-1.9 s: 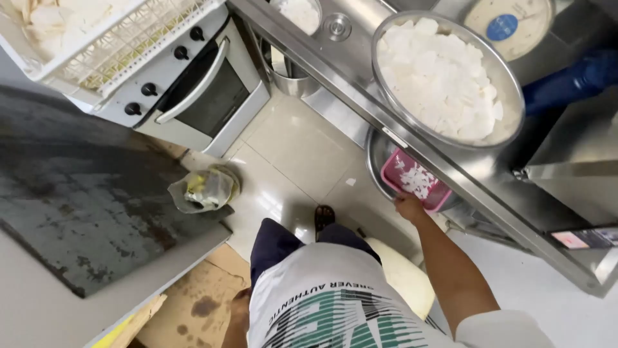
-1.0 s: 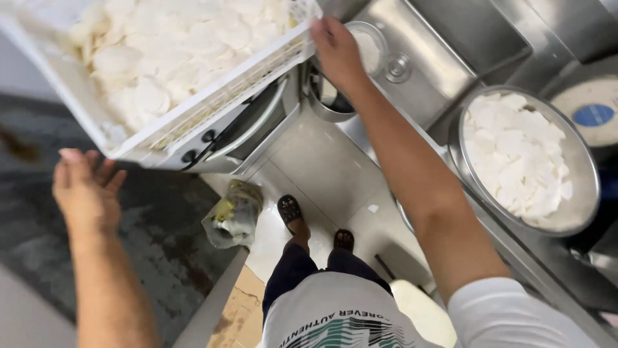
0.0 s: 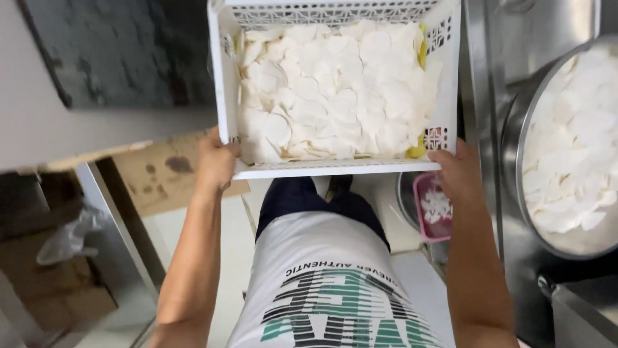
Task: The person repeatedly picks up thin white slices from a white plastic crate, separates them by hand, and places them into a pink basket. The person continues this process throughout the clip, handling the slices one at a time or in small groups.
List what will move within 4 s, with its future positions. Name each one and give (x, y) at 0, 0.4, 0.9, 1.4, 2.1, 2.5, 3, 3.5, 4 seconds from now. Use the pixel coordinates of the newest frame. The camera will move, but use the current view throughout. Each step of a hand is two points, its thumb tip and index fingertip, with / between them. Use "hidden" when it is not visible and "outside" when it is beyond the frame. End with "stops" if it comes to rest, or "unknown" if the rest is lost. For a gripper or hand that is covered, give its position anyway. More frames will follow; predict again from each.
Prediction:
white plastic crate of slices: (335, 87) (339, 165) (335, 163) (338, 178) (333, 185) (334, 179) stops
bunch of thin white slices: hidden hidden hidden hidden hidden hidden (300, 190) (306, 201) (313, 181)
left hand: (237, 153)/(235, 144) (264, 210)/(263, 207) (261, 208)/(258, 206) (270, 221)/(270, 217) (271, 205)/(259, 191) (281, 203)/(291, 197) (280, 197)/(283, 192) (289, 203)/(299, 199) (307, 193)/(304, 185)
right hand: (430, 154)/(429, 140) (419, 211)/(415, 203) (412, 209)/(417, 198) (408, 215)/(409, 203) (363, 195)/(361, 170) (330, 197)/(326, 182) (299, 188)/(305, 188) (303, 201)/(299, 199) (314, 179)/(314, 179)

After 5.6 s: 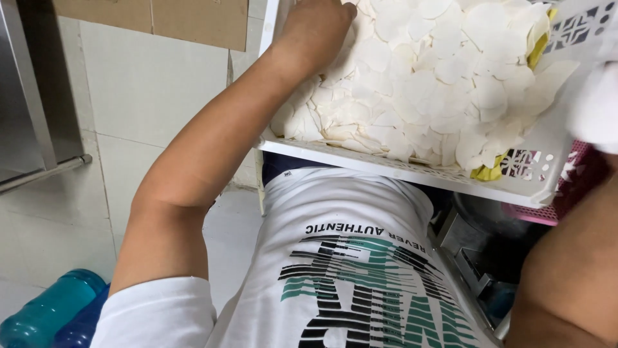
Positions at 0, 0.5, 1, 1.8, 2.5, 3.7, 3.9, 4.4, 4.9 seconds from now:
bunch of thin white slices: hidden hidden (394, 31) (450, 59) (449, 56) (448, 60) (597, 39) hidden hidden
left hand: (316, 33)/(339, 26) (356, 39)/outside (388, 26)/(391, 16) (433, 68)/(440, 47) (429, 81)/(440, 52) (442, 36)/(464, 8) outside (389, 47)/(373, 20) (422, 61)/(410, 19)

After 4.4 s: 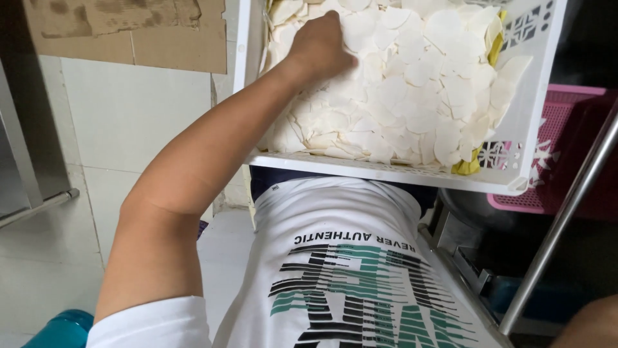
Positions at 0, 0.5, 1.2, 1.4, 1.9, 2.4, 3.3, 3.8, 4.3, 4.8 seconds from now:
bunch of thin white slices: hidden hidden (401, 53) (367, 42) (396, 55) (346, 48) (368, 95) (369, 95) (362, 91) (364, 46)
left hand: (355, 59)/(338, 35) (387, 69)/(372, 32) (389, 45)/(405, 38) (370, 45)/(395, 21) (405, 63)/(406, 40) (356, 52)/(365, 26) (347, 98)/(372, 79) (345, 97)/(375, 88) (348, 102)/(374, 79) (373, 49)/(362, 26)

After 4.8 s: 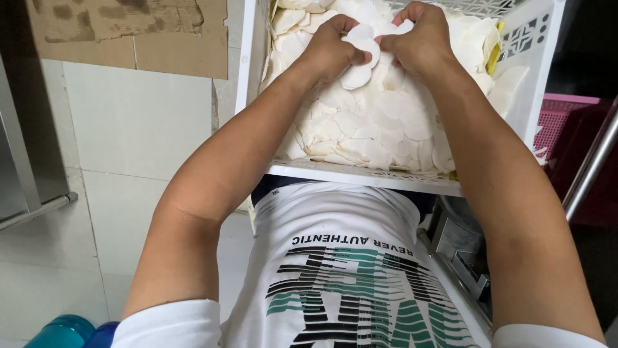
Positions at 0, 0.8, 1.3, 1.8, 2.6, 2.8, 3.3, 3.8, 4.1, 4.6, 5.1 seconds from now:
bunch of thin white slices: (361, 56) (419, 38) hidden hidden hidden hidden hidden hidden hidden hidden hidden
bunch of thin white slices: hidden hidden hidden hidden (476, 31) (474, 52) (465, 64) (455, 77) (409, 66) (375, 36) (380, 33)
left hand: (370, 59)/(359, 36) (410, 6)/(415, 3) (400, 12)/(404, 1) (374, 57)/(370, 36) (403, 57)/(399, 33) (398, 57)/(408, 38) (371, 34)/(362, 26) (370, 46)/(387, 28) (424, 8)/(427, 49) (381, 20)/(375, 9) (383, 12)/outside
right hand: (377, 39)/(397, 25) (416, 44)/(437, 42) unknown

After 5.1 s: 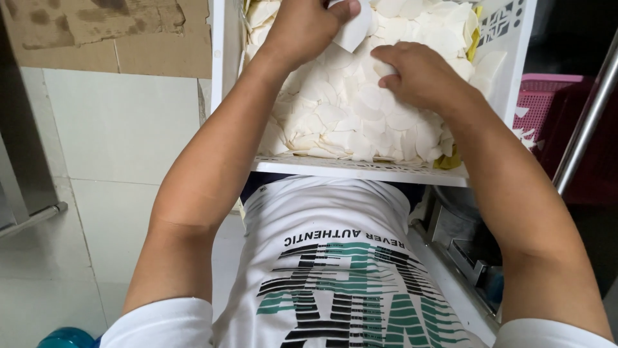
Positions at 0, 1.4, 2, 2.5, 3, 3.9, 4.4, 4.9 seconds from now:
bunch of thin white slices: (353, 25) (361, 30) (359, 35) (367, 37) (366, 30) (359, 28) stops
left hand: (354, 3)/outside (365, 13)/(353, 11) (369, 21)/(373, 9) (375, 33)/(375, 6) (365, 21)/(360, 3) (362, 19)/outside (362, 20)/(366, 0) (365, 25)/(370, 6)
right hand: (385, 77)/(377, 55) (399, 113)/(390, 77) (414, 45)/(417, 38) (423, 37)/(415, 27) (385, 116)/(394, 90) (406, 56)/(413, 44) (415, 41)/(423, 31) (419, 42)/(425, 31)

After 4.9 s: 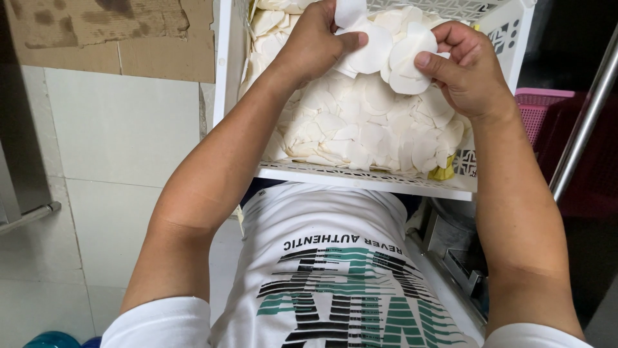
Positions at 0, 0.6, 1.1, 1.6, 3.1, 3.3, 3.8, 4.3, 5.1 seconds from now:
bunch of thin white slices: (362, 43) (360, 43) (363, 44) (363, 44) (362, 38) (363, 34) (367, 29) (428, 47) (441, 81)
left hand: (367, 39)/(372, 21) (365, 42)/(370, 20) (369, 42)/(374, 20) (369, 42)/(373, 19) (367, 35)/(373, 17) (367, 33)/(372, 4) (373, 17)/(368, 8) (438, 40)/(437, 26) (431, 60)/(414, 72)
right hand: (418, 57)/(425, 47) (422, 58)/(427, 46) (418, 53)/(424, 43) (415, 55)/(423, 47) (407, 65)/(414, 41) (412, 62)/(423, 42) outside (501, 64)/(519, 12) (448, 80)/(469, 65)

